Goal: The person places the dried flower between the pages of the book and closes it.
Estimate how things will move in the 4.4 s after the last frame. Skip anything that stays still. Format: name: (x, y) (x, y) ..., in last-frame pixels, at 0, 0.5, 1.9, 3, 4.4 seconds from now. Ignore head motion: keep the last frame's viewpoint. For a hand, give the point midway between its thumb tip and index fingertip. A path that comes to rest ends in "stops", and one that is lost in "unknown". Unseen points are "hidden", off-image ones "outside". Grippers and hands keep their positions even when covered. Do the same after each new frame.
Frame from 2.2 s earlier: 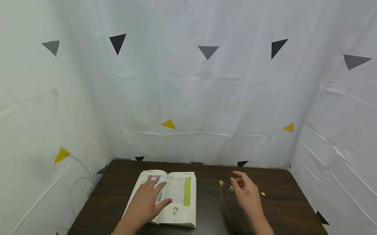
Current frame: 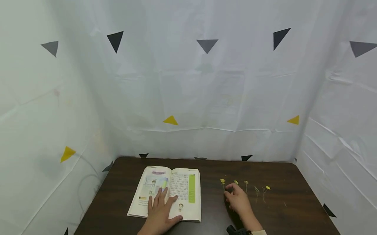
dried yellow flower: (224, 185) (223, 183) (219, 187) (185, 182) (174, 185)
right hand: (225, 187) (225, 188) (225, 192) (192, 188) (180, 190)

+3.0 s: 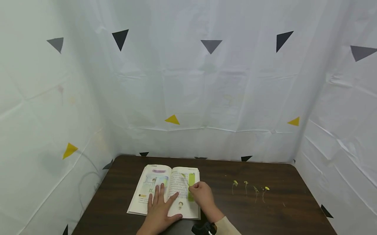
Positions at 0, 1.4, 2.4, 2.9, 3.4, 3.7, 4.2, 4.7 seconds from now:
dried yellow flower: (186, 180) (175, 183) (172, 180) stops
right hand: (192, 187) (180, 189) (188, 196) (192, 202) (194, 201) (194, 195) stops

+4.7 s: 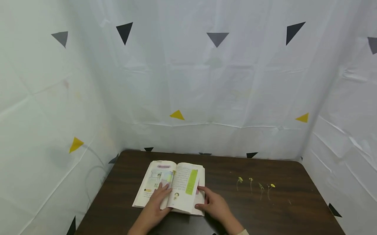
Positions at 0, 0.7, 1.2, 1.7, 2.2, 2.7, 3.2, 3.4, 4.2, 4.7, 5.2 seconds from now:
left hand: (175, 195) (160, 192) (154, 190) (183, 199) stops
right hand: (197, 193) (197, 193) (197, 193) (198, 193) (198, 194) (221, 188) (236, 181) (236, 181) (235, 186) stops

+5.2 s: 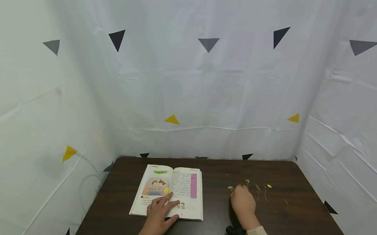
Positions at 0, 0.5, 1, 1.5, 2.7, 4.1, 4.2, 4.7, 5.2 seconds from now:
dried yellow flower with curved stem: (231, 189) (228, 190) (208, 194) (192, 189) (174, 183) (172, 187) stops
right hand: (235, 190) (231, 192) (211, 197) (194, 191) (177, 183) (176, 189) (177, 190) (187, 197) (197, 202)

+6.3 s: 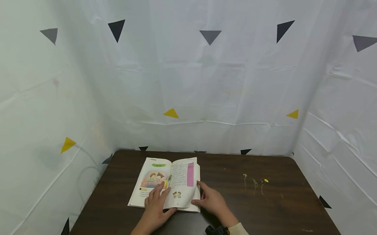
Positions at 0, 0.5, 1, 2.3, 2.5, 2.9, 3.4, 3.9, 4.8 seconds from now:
left hand: (176, 194) (173, 192) (166, 190) (178, 195) (185, 199) (185, 197) (185, 195) (187, 199) (187, 199)
right hand: (195, 188) (195, 188) (195, 188) (194, 189) (194, 189) (194, 189) (194, 189) (197, 194) (242, 186)

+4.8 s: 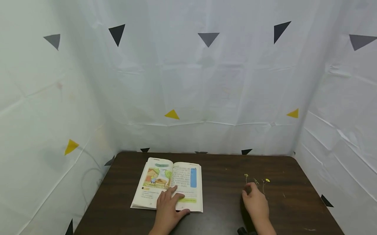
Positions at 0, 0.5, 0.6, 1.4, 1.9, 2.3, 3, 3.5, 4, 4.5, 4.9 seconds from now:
small dried yellow flower: (246, 179) (246, 179) (246, 178) (238, 180) (238, 181) (233, 182) (194, 184) (178, 173) (174, 177) stops
left hand: (189, 200) (189, 199) (189, 200) (189, 199) (189, 199) (189, 200) (188, 199) (186, 198) (182, 193) stops
right hand: (243, 185) (243, 183) (243, 183) (244, 187) (244, 186) (238, 190) (200, 187) (181, 182) (178, 185) (177, 185) (181, 187)

